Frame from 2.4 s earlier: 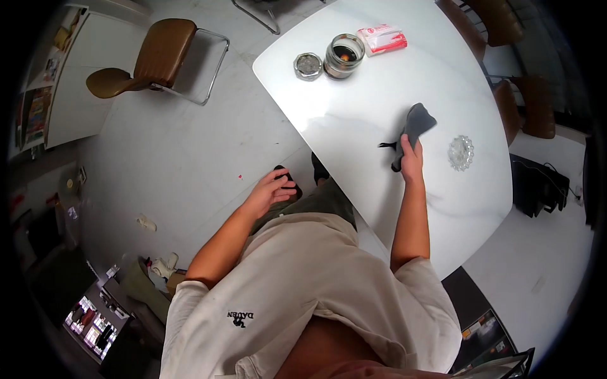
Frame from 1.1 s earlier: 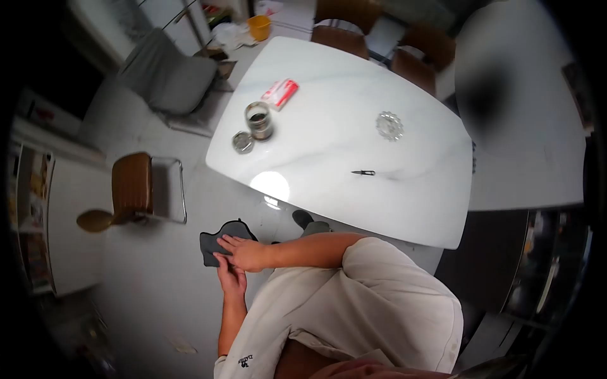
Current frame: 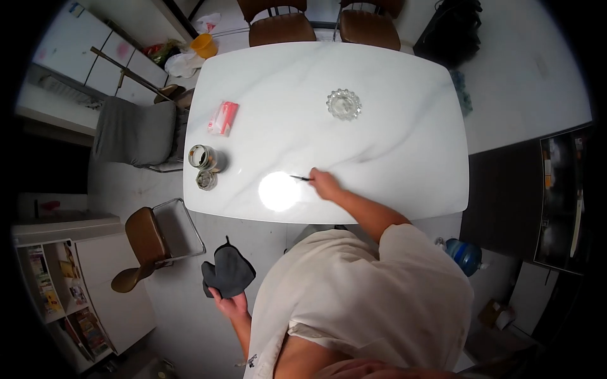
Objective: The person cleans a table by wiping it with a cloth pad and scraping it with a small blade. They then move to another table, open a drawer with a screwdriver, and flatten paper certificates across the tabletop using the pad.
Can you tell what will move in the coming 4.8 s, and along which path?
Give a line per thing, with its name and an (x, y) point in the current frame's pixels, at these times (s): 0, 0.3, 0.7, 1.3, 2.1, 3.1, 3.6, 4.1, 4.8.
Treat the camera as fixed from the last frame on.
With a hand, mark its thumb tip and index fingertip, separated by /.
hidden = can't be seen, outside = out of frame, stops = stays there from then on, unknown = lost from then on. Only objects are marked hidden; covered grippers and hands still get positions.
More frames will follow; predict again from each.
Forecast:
dark gray cloth pad: (229, 271) (214, 276) (196, 304) (182, 324) (175, 316) (113, 236) (108, 198) (107, 152) (168, 243)
small black-handled knife: (302, 178) (218, 262) (216, 296) (184, 322) (200, 256) (140, 212) (134, 177) (149, 203) (191, 308)
left hand: (208, 289)/(210, 271) (194, 290)/(200, 268) (183, 316)/(184, 300) (173, 332)/(173, 318) (169, 333)/(165, 317) (107, 241)/(112, 235) (101, 201)/(107, 197) (95, 144)/(105, 144) (153, 220)/(171, 233)
right hand: (311, 182)/(313, 179) (225, 266)/(227, 266) (220, 300)/(228, 300) (193, 326)/(183, 326) (204, 258)/(203, 255) (136, 214)/(138, 211) (131, 178)/(134, 177) (144, 207)/(148, 207) (183, 311)/(189, 310)

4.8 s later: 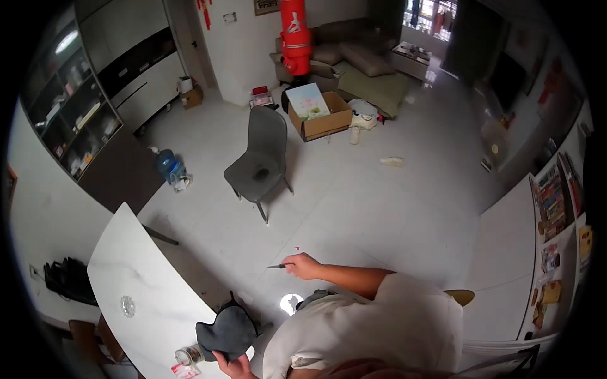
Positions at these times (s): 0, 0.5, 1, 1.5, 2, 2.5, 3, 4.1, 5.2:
dark gray cloth pad: (229, 333) (220, 334) (211, 335) (220, 319) (253, 247) (277, 195) (252, 199) (241, 252) (236, 247)
small black-handled knife: (280, 266) (309, 275) (287, 283) (312, 274) (362, 230) (371, 229) (344, 209) (325, 200) (333, 220)
right hand: (288, 267)/(282, 265) (308, 280)/(313, 277) (291, 289)/(298, 288) (311, 281)/(324, 277) (357, 230)/(365, 237) (365, 228)/(366, 239) (339, 210)/(342, 220) (322, 203)/(332, 209) (326, 220)/(337, 228)

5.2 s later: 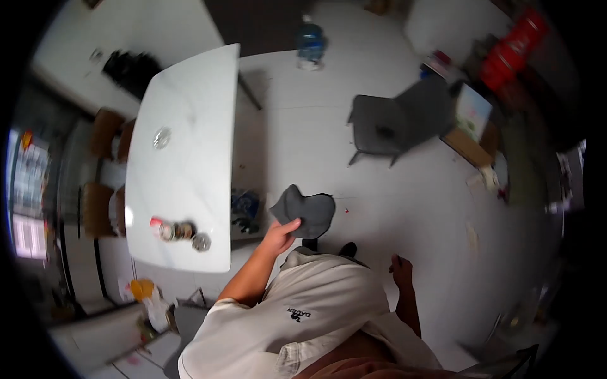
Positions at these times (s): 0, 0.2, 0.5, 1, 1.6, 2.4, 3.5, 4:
dark gray cloth pad: (305, 212) (318, 211) (369, 214) (482, 257) (528, 246) (520, 240) hidden (547, 261)
small black-handled knife: (397, 260) (401, 270) (421, 288) (480, 263) (532, 257) (518, 321) hidden hidden
left hand: (297, 222)/(299, 204) (308, 217)/(311, 200) (360, 213)/(366, 203) (482, 249)/(483, 252) (532, 239)/(528, 245) (524, 235)/(522, 237) (540, 258)/(536, 258) (550, 258)/(547, 259)
right hand: (393, 255)/(392, 268) (400, 265)/(394, 277) (421, 281)/(413, 290) (479, 269)/(472, 275) (528, 262)/(532, 261) (519, 320)/(517, 323) unknown

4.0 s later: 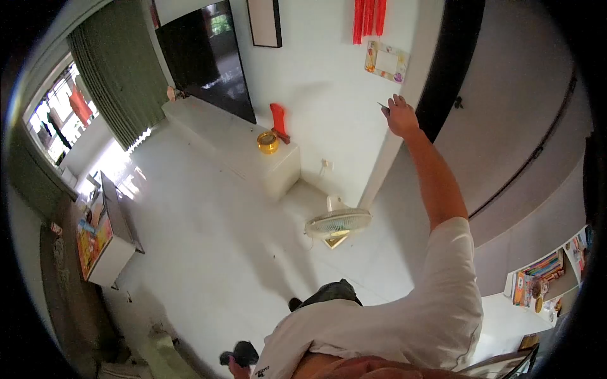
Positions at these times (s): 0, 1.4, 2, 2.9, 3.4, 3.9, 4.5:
dark gray cloth pad: (242, 354) (257, 328) (261, 352) (190, 335) (162, 335) (131, 330) (101, 330)
small black-handled knife: (384, 107) (341, 141) (262, 203) (204, 207) (160, 228) (143, 236) (96, 247)
left hand: (229, 350)/(233, 345) (247, 335)/(249, 329) (251, 359)/(252, 355) (186, 343)/(186, 339) (159, 343)/(159, 339) (129, 337)/(130, 333) (100, 337)/(101, 333)
right hand: (384, 109)/(393, 102) (337, 140)/(334, 133) (247, 204)/(255, 208) (194, 211)/(201, 210) (149, 233)/(155, 231) (132, 239)/(136, 238) (88, 250)/(93, 250)

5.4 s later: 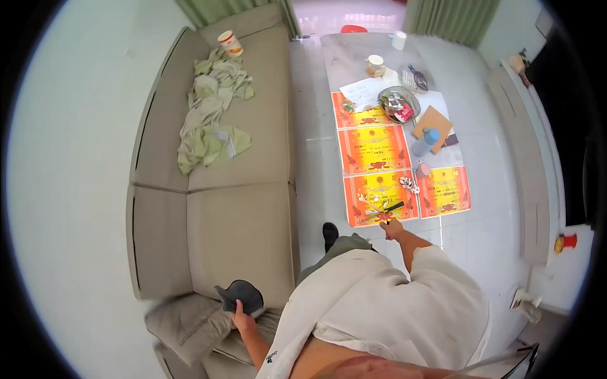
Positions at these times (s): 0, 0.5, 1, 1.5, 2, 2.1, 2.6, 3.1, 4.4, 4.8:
dark gray cloth pad: (241, 298) (231, 182) (288, 104) (315, 82) (330, 92) (333, 99) (336, 145) (333, 138) (312, 117) (314, 118)
small black-handled knife: (386, 220) (386, 214) (378, 206) (364, 165) (361, 124) stops
black and yellow screwdriver: (392, 208) (392, 208) (392, 208) (392, 208) (392, 208) (392, 208) (392, 208) (393, 207) (338, 201) (336, 196)
left hand: (237, 302)/(230, 296) (227, 184)/(226, 180) (282, 101)/(283, 100) (311, 75)/(314, 78) (328, 85)/(333, 88) (331, 92)/(336, 95) (334, 137)/(339, 141) (329, 127)/(337, 133) (305, 105)/(314, 110) (308, 105)/(317, 109)
right hand: (379, 224)/(385, 233) (376, 212)/(380, 219) (376, 198)/(373, 206) (361, 156)/(359, 161) (356, 125)/(357, 129) (352, 134)/(353, 138) (370, 214)/(373, 219) (380, 206)/(380, 214) (338, 193)/(338, 188) (338, 191)/(340, 186)

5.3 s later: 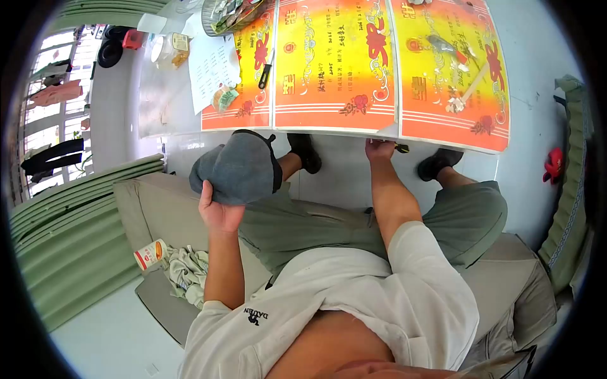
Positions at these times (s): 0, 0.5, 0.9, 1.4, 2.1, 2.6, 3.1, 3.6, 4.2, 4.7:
dark gray cloth pad: (237, 169) (225, 195) (217, 216) (216, 226) (237, 220) (264, 244) (336, 201) (313, 104) (463, 97) (409, 113)
black and yellow screwdriver: (398, 148) (373, 187) (348, 207) (348, 156) (351, 179) hidden hidden hidden hidden hidden
white-fronted wooden drawer: (360, 135) (368, 178) (355, 190) (355, 190) (374, 197) (334, 240) (359, 168) stops
right hand: (391, 132)/(385, 125) (377, 164)/(370, 163) (360, 215)/(359, 211) (364, 167)/(370, 166) (371, 205)/(374, 190) (325, 235)/(328, 217) (366, 169)/(338, 159) (281, 121)/(281, 88) (451, 91)/(452, 69) (383, 108)/(387, 92)

